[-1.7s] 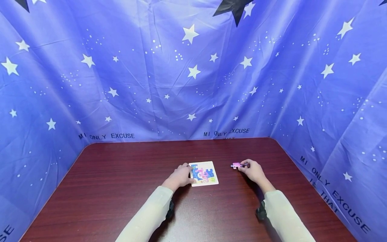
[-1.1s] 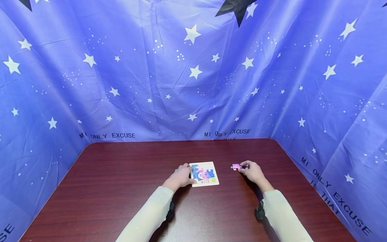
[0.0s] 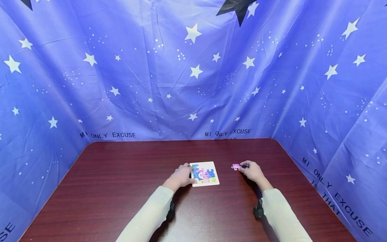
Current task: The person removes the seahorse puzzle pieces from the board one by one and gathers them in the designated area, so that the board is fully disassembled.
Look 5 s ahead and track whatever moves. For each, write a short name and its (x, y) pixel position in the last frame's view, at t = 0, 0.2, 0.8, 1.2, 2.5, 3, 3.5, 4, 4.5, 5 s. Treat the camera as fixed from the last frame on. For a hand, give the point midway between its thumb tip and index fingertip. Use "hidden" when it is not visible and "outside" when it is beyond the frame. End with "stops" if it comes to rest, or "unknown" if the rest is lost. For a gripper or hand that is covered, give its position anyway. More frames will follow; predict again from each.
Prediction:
right hand: (243, 168) (244, 168) (243, 168) (243, 167) (238, 163) (234, 164) (229, 164) (223, 165) (217, 166) (210, 168)

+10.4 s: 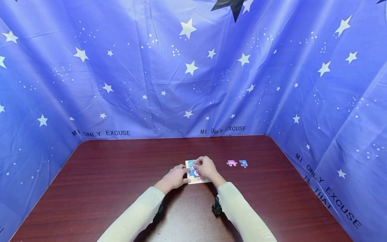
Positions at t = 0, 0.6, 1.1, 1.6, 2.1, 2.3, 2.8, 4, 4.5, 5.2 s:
blue and green corner puzzle piece: (192, 163) (192, 162) (196, 162) (200, 161) (204, 161) (206, 161) (211, 162) (220, 163) stops
right hand: (197, 166) (198, 165) (201, 164) (206, 164) (210, 164) (212, 164) (217, 164) (226, 166) stops

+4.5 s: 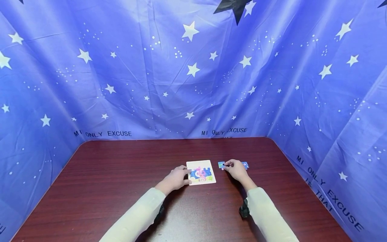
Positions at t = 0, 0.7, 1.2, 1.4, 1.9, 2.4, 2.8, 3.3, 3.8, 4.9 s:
right hand: (228, 168) (227, 167) (227, 166) (227, 166) (227, 167) (227, 167) (226, 167) (221, 167) (216, 169) (211, 171)

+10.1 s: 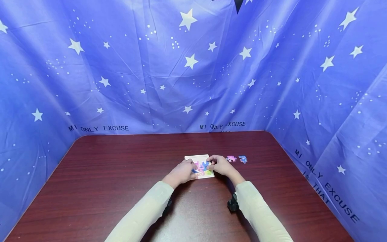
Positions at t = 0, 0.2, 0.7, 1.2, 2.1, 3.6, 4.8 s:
blue and pink edge puzzle piece: (205, 165) (205, 165) (206, 165) (205, 164) (207, 164) (219, 162) (231, 162)
right hand: (210, 166) (210, 166) (210, 166) (209, 165) (211, 165) (223, 164) (236, 163)

